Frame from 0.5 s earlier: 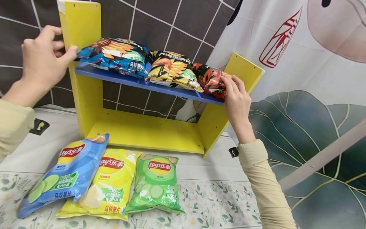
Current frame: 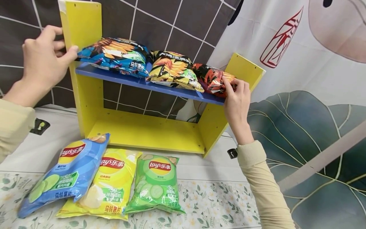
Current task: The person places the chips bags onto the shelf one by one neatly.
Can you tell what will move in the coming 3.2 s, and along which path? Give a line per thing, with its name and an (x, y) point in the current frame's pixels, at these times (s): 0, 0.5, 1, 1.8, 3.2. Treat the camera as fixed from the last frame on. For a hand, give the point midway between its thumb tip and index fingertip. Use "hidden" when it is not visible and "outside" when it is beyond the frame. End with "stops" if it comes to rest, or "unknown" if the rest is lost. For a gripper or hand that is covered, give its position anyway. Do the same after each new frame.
right hand: (230, 82) (230, 85) (227, 87) (221, 95) (172, 160)

